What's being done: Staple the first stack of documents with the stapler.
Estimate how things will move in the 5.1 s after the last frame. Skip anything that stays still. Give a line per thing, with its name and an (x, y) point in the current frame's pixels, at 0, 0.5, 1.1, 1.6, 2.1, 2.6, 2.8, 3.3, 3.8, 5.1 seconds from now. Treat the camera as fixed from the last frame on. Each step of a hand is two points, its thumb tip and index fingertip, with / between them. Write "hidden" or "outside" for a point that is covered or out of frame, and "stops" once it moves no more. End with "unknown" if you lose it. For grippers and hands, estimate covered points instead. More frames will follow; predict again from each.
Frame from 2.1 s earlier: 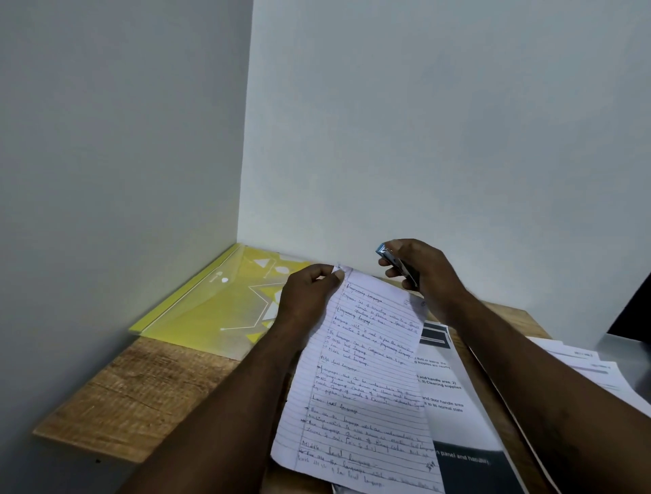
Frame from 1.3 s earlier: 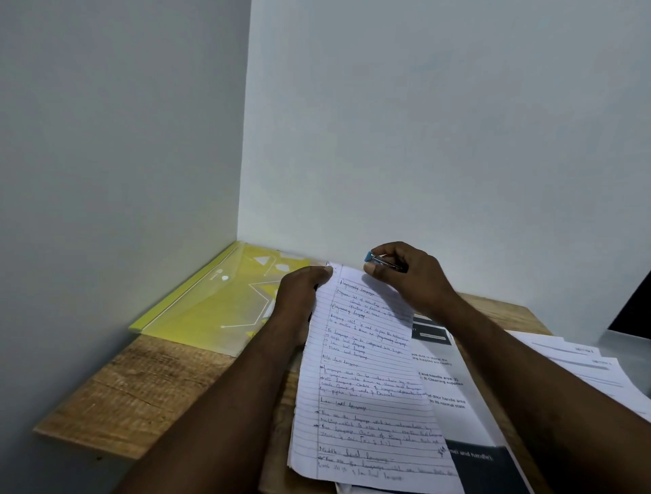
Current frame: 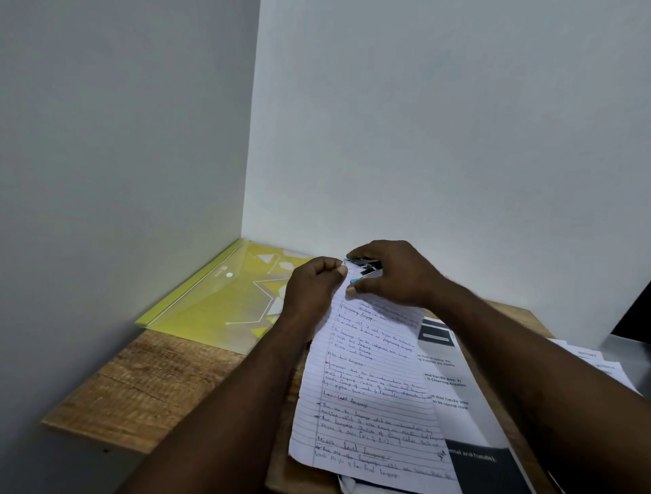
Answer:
left hand: (343, 269)/(347, 274) (338, 265)/(339, 268) (341, 266)/(336, 267) (342, 266)/(336, 266) (344, 263)/(337, 266) (343, 264)/(338, 266) (343, 263)/(338, 265) (343, 265)/(341, 266) (344, 265)/(342, 267) (332, 265)/(335, 268)
right hand: (347, 290)/(349, 255) (346, 286)/(347, 253) (343, 279)/(347, 257) (343, 277)/(346, 256) (342, 276)/(346, 257) (341, 274)/(347, 258) (340, 271)/(348, 261) (338, 275)/(342, 252) (345, 277)/(342, 252) (345, 278)/(341, 261)

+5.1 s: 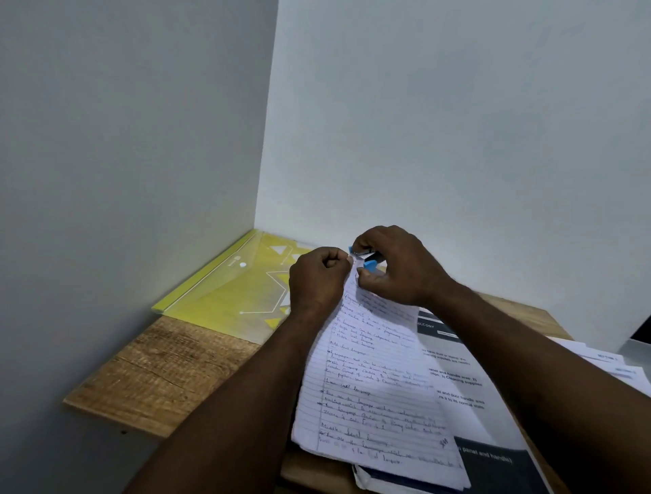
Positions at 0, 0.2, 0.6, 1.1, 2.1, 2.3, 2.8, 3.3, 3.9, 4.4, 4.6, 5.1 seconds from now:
small blue and silver stapler: (372, 260) (376, 254) (409, 242) (435, 280) (439, 297) (445, 296) (443, 297) (449, 295) (452, 296) (465, 284) (457, 257) (382, 242)
left hand: (347, 258)/(349, 262) (347, 256)/(347, 261) (346, 258)/(348, 258) (340, 262)/(345, 264) (351, 263)/(349, 272) (352, 284)/(354, 281) (354, 280)/(353, 279) (359, 283)/(361, 282) (357, 281)/(358, 282) (355, 288)/(362, 286) (365, 288)/(368, 290) (359, 280)/(358, 286)
right hand: (361, 272)/(357, 254) (363, 268)/(361, 245) (399, 226)/(403, 240) (409, 281)/(429, 287) (412, 300)/(433, 290) (417, 298)/(437, 290) (417, 301)/(437, 290) (423, 297)/(441, 288) (428, 297)/(432, 289) (440, 276)/(459, 275) (439, 256)/(444, 246) (368, 271)/(365, 226)

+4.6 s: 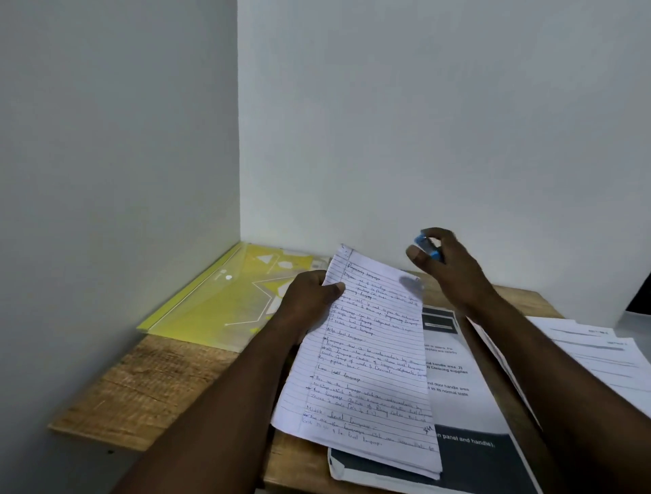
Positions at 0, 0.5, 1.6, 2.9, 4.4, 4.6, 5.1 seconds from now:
small blue and silver stapler: (429, 247) (355, 241) (347, 260) (344, 263) (343, 260) (343, 259) (342, 267)
left hand: (345, 287)/(349, 289) (338, 280)/(338, 286) (340, 278)/(339, 273) (341, 274)/(335, 289) (334, 265)/(326, 260) (343, 270)/(332, 252) (350, 285)/(340, 265)
right hand: (409, 248)/(418, 238) (344, 270)/(339, 226) (346, 286)/(332, 250) (339, 280)/(336, 258) (335, 274)/(330, 252) (338, 263)/(333, 250) (338, 271)/(342, 264)

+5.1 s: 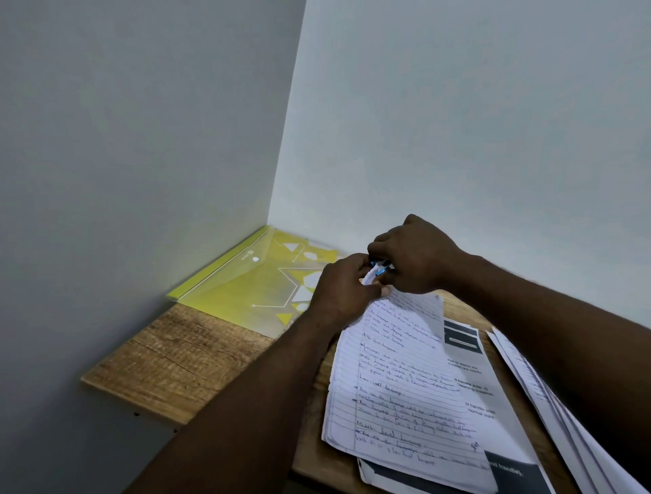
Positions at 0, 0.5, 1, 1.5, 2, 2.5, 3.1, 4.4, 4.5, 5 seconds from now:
small blue and silver stapler: (380, 268) (386, 263) (381, 260) (380, 263) (384, 262) (397, 248) (439, 249) hidden hidden (361, 323)
stack of handwritten lined pages: (399, 372) (390, 369) (390, 360) (390, 367) (391, 367) (388, 364) (384, 357) (302, 345) (300, 347) (276, 324)
left hand: (386, 287)/(376, 266) (376, 289)/(372, 258) (367, 273)/(372, 271) (371, 263)/(373, 270) (369, 261)/(368, 276) (365, 260)/(367, 262) (357, 259)/(353, 273) (283, 265)/(254, 253) (270, 295)/(248, 238) (240, 280)/(259, 270)
right hand: (377, 271)/(379, 264) (373, 275)/(374, 258) (367, 270)/(365, 249) (371, 276)/(365, 255) (369, 272)/(362, 257) (383, 266)/(383, 232) (422, 261)/(432, 236) (366, 293)/(367, 306) (362, 287)/(368, 302) (357, 298)/(356, 312)

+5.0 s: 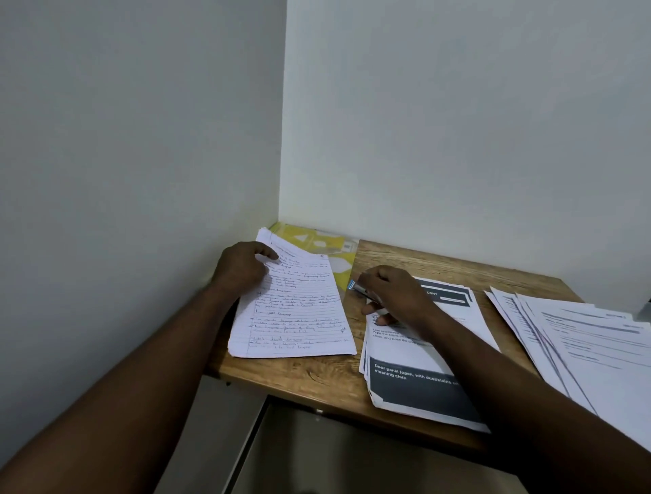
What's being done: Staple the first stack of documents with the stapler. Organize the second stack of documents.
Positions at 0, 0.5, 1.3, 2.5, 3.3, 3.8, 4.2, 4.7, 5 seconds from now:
small blue and silver stapler: (363, 292) (381, 285) (394, 285) (349, 267) (265, 267) stops
stack of handwritten lined pages: (293, 300) (288, 294) (279, 288) stops
left hand: (260, 270)/(275, 260) (262, 262)/(269, 257) (402, 266)/(389, 274) (347, 284)/(338, 264) (248, 275)/(245, 277) (297, 273)/(294, 261) (348, 300)/(349, 296) (340, 297)/(346, 296) (373, 289)/(361, 299)
right hand: (357, 272)/(359, 284) (378, 257)/(372, 273) (386, 291)/(396, 270) (342, 273)/(363, 266) (339, 275)/(348, 271) (391, 288)/(398, 285) (428, 292)/(434, 291) (444, 303)/(452, 307) (461, 296)/(464, 300)

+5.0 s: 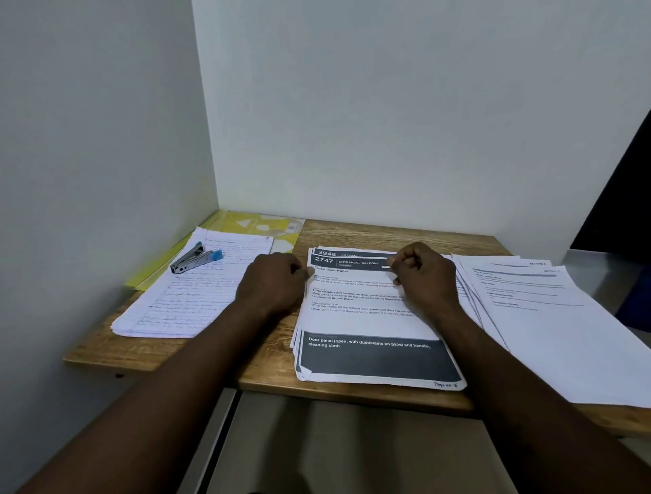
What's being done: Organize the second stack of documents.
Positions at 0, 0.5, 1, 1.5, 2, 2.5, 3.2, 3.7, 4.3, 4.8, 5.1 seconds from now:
stack of printed sheets with dark bands: (369, 310) (371, 309) (371, 271) (378, 168) (369, 199) (360, 250) (367, 255) stops
left hand: (308, 266)/(299, 277) (331, 277)/(319, 272) (335, 235)/(335, 223) (340, 145)/(344, 150) (339, 199)/(347, 203) (324, 239)/(328, 232) (323, 231)/(328, 229) (324, 235)/(328, 230) (325, 235)/(327, 229) (316, 239)/(321, 232) (323, 236)/(325, 228)
right hand: (393, 262)/(396, 265) (400, 276)/(414, 268) (398, 251)/(418, 241) (415, 174)/(424, 164) (396, 206)/(397, 202) (392, 246)/(393, 240) (403, 242)/(410, 233) stops

